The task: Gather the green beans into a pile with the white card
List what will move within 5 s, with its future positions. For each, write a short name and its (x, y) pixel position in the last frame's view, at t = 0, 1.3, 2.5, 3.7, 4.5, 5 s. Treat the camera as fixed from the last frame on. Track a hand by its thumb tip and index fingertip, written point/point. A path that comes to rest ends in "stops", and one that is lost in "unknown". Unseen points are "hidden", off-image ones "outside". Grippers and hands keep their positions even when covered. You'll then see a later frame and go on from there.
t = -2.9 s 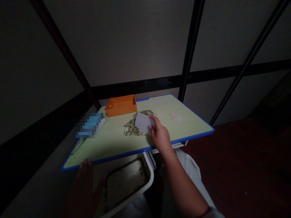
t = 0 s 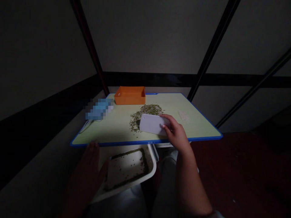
white plastic card: (153, 125) (152, 125) (144, 131) (152, 127) (150, 128) (147, 128)
right hand: (164, 126)/(159, 116) (162, 126)/(158, 116) (152, 133)/(149, 121) (161, 128)/(159, 118) (158, 128)/(155, 118) (158, 129)/(153, 119)

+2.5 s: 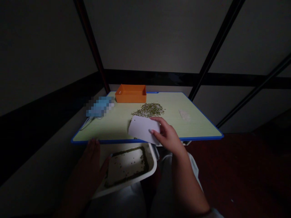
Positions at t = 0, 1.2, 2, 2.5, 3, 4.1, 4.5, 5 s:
white plastic card: (144, 130) (153, 126) (150, 126) (148, 126) (147, 129) (155, 123) (145, 128) (150, 125)
right hand: (153, 131)/(150, 120) (162, 127)/(159, 116) (159, 127)/(156, 116) (158, 128)/(154, 117) (158, 129)/(154, 119) (165, 125)/(162, 114) (155, 129)/(151, 118) (160, 126)/(157, 116)

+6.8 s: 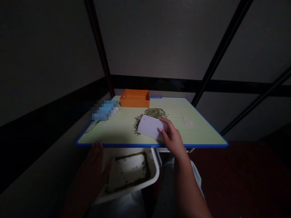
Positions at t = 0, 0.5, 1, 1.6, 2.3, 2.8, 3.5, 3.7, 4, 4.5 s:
white plastic card: (152, 128) (152, 128) (155, 130) (154, 128) (153, 130) (150, 133) (151, 133) (150, 134) (153, 131) (152, 134)
right hand: (161, 130)/(158, 120) (161, 130)/(159, 120) (164, 130)/(162, 121) (163, 130)/(160, 119) (164, 130)/(159, 122) (161, 132)/(156, 123) (161, 133)/(157, 124) (160, 134)/(156, 124) (164, 132)/(161, 122) (163, 136)/(159, 124)

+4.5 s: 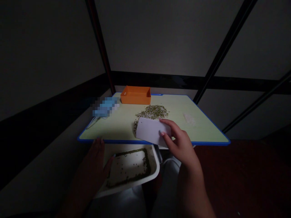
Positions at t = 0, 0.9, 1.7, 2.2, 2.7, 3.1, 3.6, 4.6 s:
white plastic card: (153, 131) (159, 129) (156, 128) (155, 126) (154, 128) (148, 127) (154, 127) (153, 126)
left hand: (113, 159)/(103, 142) (113, 159)/(103, 142) (112, 159)/(103, 142) (107, 159)/(101, 142) (108, 158)/(102, 142) stops
right hand: (163, 133)/(159, 121) (168, 130)/(166, 119) (165, 128)/(163, 118) (164, 127)/(161, 117) (162, 129)/(159, 119) (159, 129)/(156, 118) (163, 128)/(161, 118) (162, 127)/(160, 117)

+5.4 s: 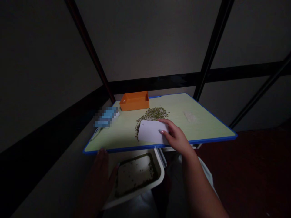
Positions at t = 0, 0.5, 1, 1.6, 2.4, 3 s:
white plastic card: (153, 131) (154, 132) (152, 131) (153, 134) (153, 120) (120, 128)
pile of green beans: (151, 116) (152, 117) (151, 117) (152, 118) (145, 120) (145, 120)
right hand: (162, 131)/(157, 121) (162, 131)/(158, 121) (161, 131)/(157, 121) (162, 132)/(157, 122) (162, 115)/(159, 115) (106, 121)/(108, 116)

